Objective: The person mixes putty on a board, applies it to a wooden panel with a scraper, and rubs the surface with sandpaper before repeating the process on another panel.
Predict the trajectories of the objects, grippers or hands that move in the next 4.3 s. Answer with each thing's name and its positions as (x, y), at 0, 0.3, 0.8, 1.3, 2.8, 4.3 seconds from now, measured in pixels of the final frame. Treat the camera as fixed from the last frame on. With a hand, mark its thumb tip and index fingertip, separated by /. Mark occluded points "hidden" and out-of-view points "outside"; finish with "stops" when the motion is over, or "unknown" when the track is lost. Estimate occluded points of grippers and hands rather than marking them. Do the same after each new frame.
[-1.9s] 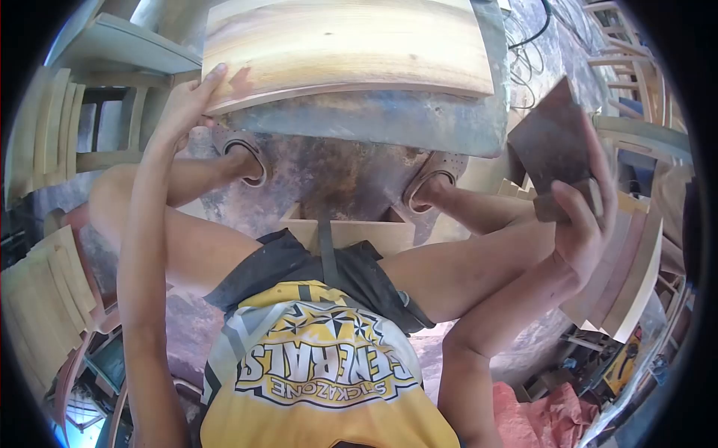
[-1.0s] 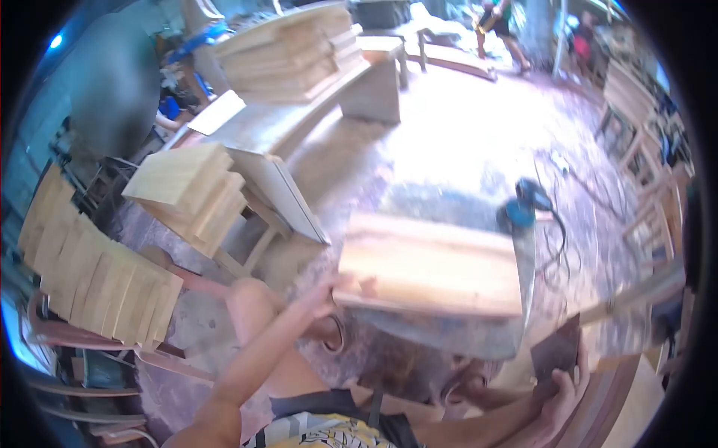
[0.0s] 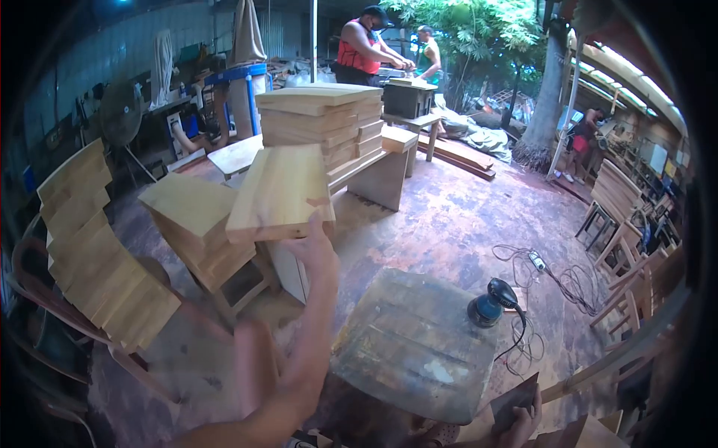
wooden panel with reddish putty patch: (283, 188) (303, 205) (303, 191) stops
wide metal putty scraper: (514, 405) (510, 403) (501, 394) (502, 395) (481, 408) (490, 430)
left hand: (316, 210)/(285, 209) (339, 197)/(316, 211) (336, 194)/(335, 201) (342, 203)/(351, 211) (462, 431)/(469, 427) outside/(483, 434)
right hand: (518, 407)/(531, 380) (515, 400)/(527, 376) (506, 396)/(520, 373) (505, 407)/(519, 382) (501, 432)/(525, 403) outside/(506, 414)

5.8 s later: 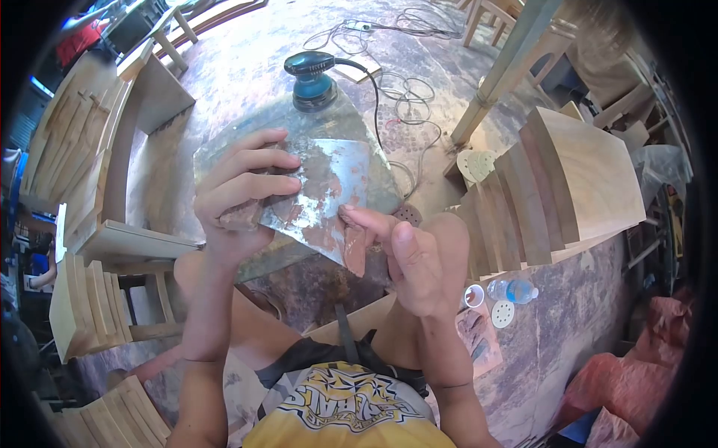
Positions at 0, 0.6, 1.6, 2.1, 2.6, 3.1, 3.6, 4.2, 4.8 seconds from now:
wide metal putty scraper: (312, 196) (311, 166) (368, 228) (357, 221) (360, 216) (358, 240) (350, 241) (348, 241) (343, 256)
left hand: (298, 198)/(296, 180) (290, 175)/(294, 162) (353, 218)/(355, 209) (342, 213)/(341, 204) (342, 217)/(344, 208) (337, 238)/(339, 228) (323, 235)/(331, 220) (324, 240)/(329, 226) (320, 258)/(329, 240)
right hand: (406, 220)/(344, 204) (399, 256)/(327, 257) (490, 272)/(394, 250) (478, 298)/(374, 271) (498, 314)/(383, 308) (514, 244)/(404, 236) (497, 255)/(387, 249) (498, 275)/(381, 285) (468, 238)/(367, 255)

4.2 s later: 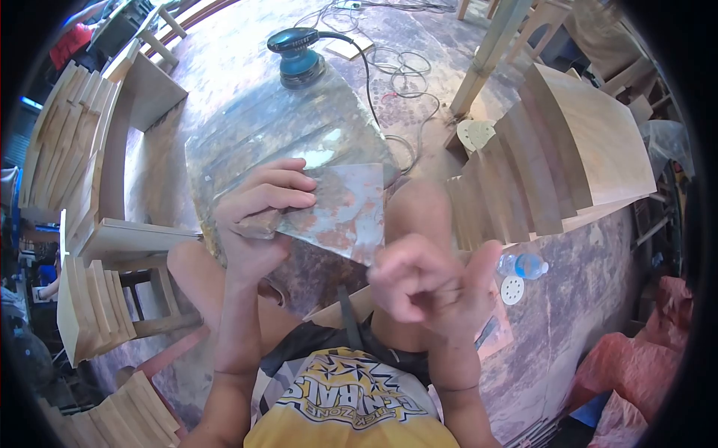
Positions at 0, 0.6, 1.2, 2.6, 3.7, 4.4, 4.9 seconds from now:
wide metal putty scraper: (331, 211) (326, 228) (327, 238) (318, 222) (306, 227) (346, 220) (344, 219)
left hand: (306, 211)/(308, 195) (303, 231)/(307, 210) (306, 242)/(306, 219) (311, 228)/(308, 214) (303, 223)/(306, 213) (349, 242)/(351, 233) (355, 243)/(354, 230)
right hand: (503, 241)/(366, 257) (465, 198)/(354, 225) (486, 203)/(370, 217) (494, 234)/(374, 161) (308, 279)/(357, 183) (340, 231)/(380, 181) (352, 230)/(374, 184)

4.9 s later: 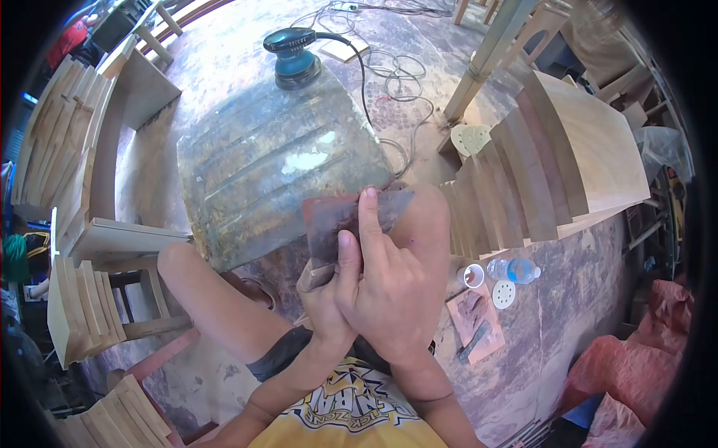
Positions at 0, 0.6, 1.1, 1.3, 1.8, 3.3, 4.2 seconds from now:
wide metal putty scraper: (339, 224) (325, 229) (324, 245) (330, 244) (345, 232) (453, 328) (522, 367)
plain light wooden panel: (591, 142) (591, 142) (591, 142) (591, 142) (591, 142) (591, 142) (611, 152)
left hand: (350, 249)/(349, 235) (317, 244)/(348, 246) (331, 260)/(332, 245) (333, 258)/(327, 234) (351, 250)/(346, 227) (449, 353)/(474, 337) (574, 146)/(532, 117)
right hand: (349, 235)/(371, 189) (384, 250)/(386, 185) (377, 273)/(372, 194) (361, 275)/(376, 197) (361, 247)/(403, 166) (450, 339)/(452, 339) (667, 190)/(664, 187)

